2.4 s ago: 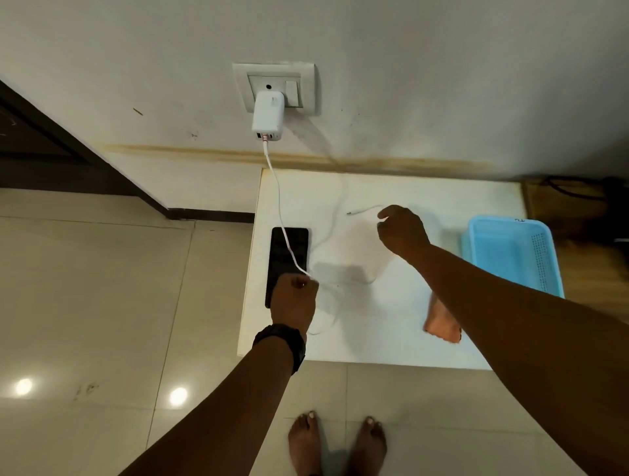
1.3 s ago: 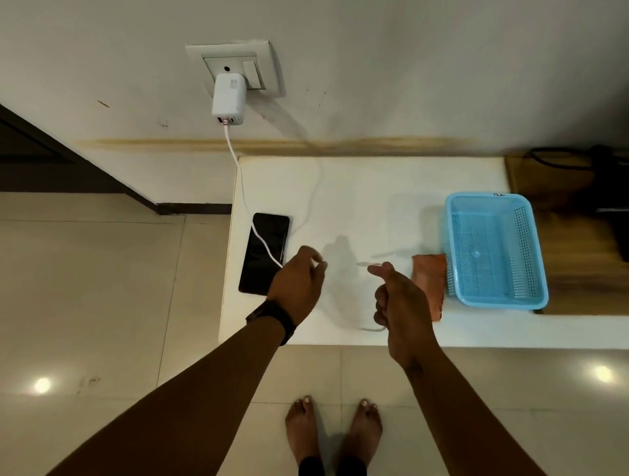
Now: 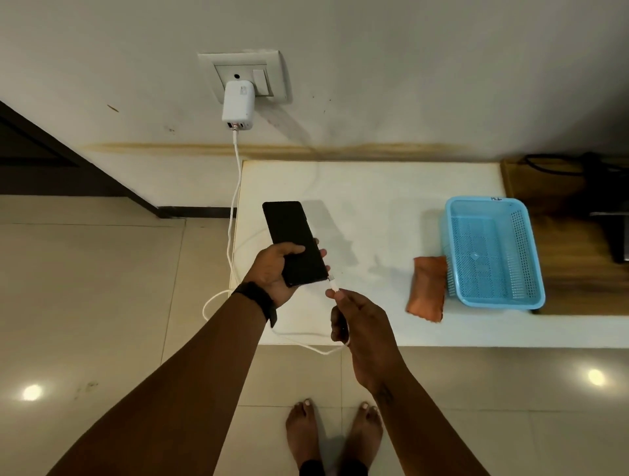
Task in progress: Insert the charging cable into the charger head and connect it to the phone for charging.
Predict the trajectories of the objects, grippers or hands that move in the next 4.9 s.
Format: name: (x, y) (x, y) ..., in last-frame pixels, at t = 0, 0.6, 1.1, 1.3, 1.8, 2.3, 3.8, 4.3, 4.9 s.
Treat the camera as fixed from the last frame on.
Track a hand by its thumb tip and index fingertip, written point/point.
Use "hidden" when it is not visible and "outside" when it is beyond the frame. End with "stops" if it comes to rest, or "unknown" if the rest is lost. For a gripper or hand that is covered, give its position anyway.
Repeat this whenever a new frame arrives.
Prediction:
black smartphone: (295, 242) (305, 246) (305, 242) (305, 241) (307, 239) (297, 248) (278, 248) stops
white charging cable: (214, 297) (217, 299) (219, 300) (219, 300) (218, 299) (213, 293) (226, 268) stops
left hand: (303, 246)/(310, 239) (273, 229)/(319, 231) (274, 226)/(318, 224) (273, 227)/(315, 224) (276, 225)/(316, 225) (272, 230)/(306, 234) (273, 254)/(256, 240) (298, 280)/(254, 238) (298, 278)/(253, 237)
right hand: (337, 295)/(325, 295) (324, 293)/(312, 294) (324, 289)/(312, 291) (325, 288)/(313, 292) (326, 286)/(313, 293) (325, 275)/(316, 282) (297, 272)/(291, 275) (271, 122)/(285, 135) (266, 89)/(282, 98)

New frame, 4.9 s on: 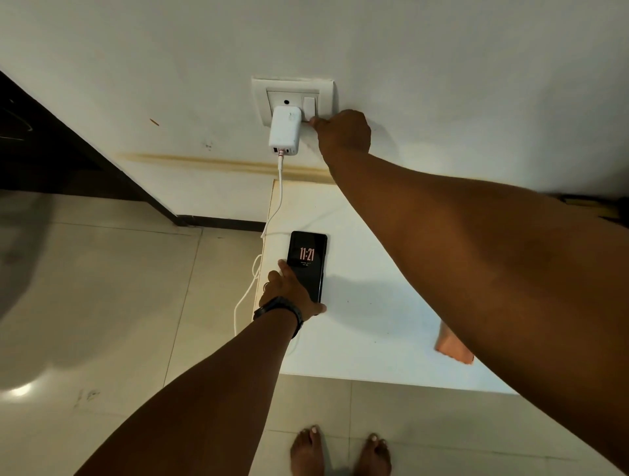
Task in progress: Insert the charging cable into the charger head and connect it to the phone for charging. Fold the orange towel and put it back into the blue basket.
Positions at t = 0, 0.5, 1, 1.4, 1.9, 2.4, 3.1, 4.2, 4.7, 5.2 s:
small orange towel: (452, 344) (452, 344) (452, 344) (452, 344) (452, 344) (452, 344) (477, 329) (448, 299) (446, 298) (455, 294)
left hand: (324, 306)/(280, 259) (325, 307)/(281, 259) (326, 307)/(281, 260) (326, 307)/(281, 260) (325, 295)/(270, 266) (377, 378)/(366, 377) (452, 323)/(446, 316) (430, 288)/(437, 280) (436, 281)/(436, 280) (440, 281)/(439, 281)
right hand: (313, 116)/(326, 125) (311, 117)/(328, 124) (314, 115)/(328, 121) (326, 139)/(329, 151) (360, 284)/(361, 291) (385, 378)/(383, 380) (475, 337)/(472, 348) (442, 278)/(440, 273) stops

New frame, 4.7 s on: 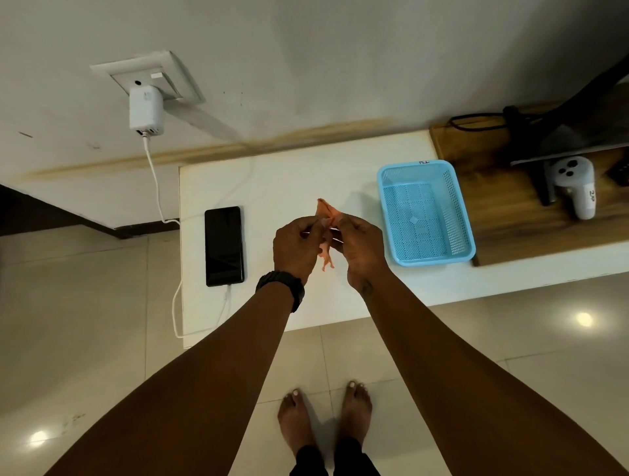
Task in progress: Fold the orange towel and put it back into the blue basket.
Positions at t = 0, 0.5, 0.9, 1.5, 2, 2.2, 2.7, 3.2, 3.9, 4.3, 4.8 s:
small orange towel: (326, 232) (333, 226) (335, 223) (331, 233) (330, 229) (338, 241) (375, 216) (429, 216) (417, 225) stops
left hand: (326, 220)/(329, 220) (329, 219)/(330, 220) (312, 215)/(315, 216) (325, 220)/(328, 218) (311, 228)/(331, 215) (330, 220)/(327, 195) (379, 181)/(381, 184) (424, 184)/(440, 189) (409, 203)/(413, 206) (404, 207)/(405, 210) (408, 210)/(420, 205)
right hand: (336, 217)/(327, 217) (334, 216)/(329, 214) (354, 217)/(352, 210) (339, 217)/(333, 213) (339, 217)/(334, 213) (344, 215)/(336, 212) (376, 221)/(373, 231) (445, 230)/(450, 227) (426, 226)/(428, 231) (427, 220)/(432, 231) (425, 236)/(429, 231)

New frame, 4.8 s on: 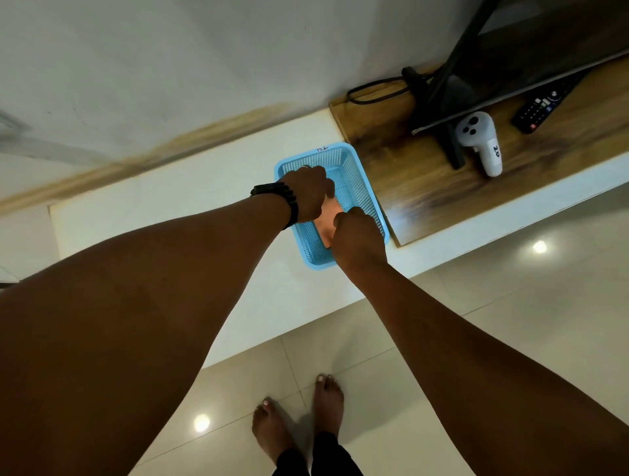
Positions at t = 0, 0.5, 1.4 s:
left hand: (316, 204)/(330, 195) (317, 229)/(324, 208) (292, 215)/(289, 206)
right hand: (337, 230)/(342, 222) (325, 248)/(327, 246) (375, 195)/(371, 188)

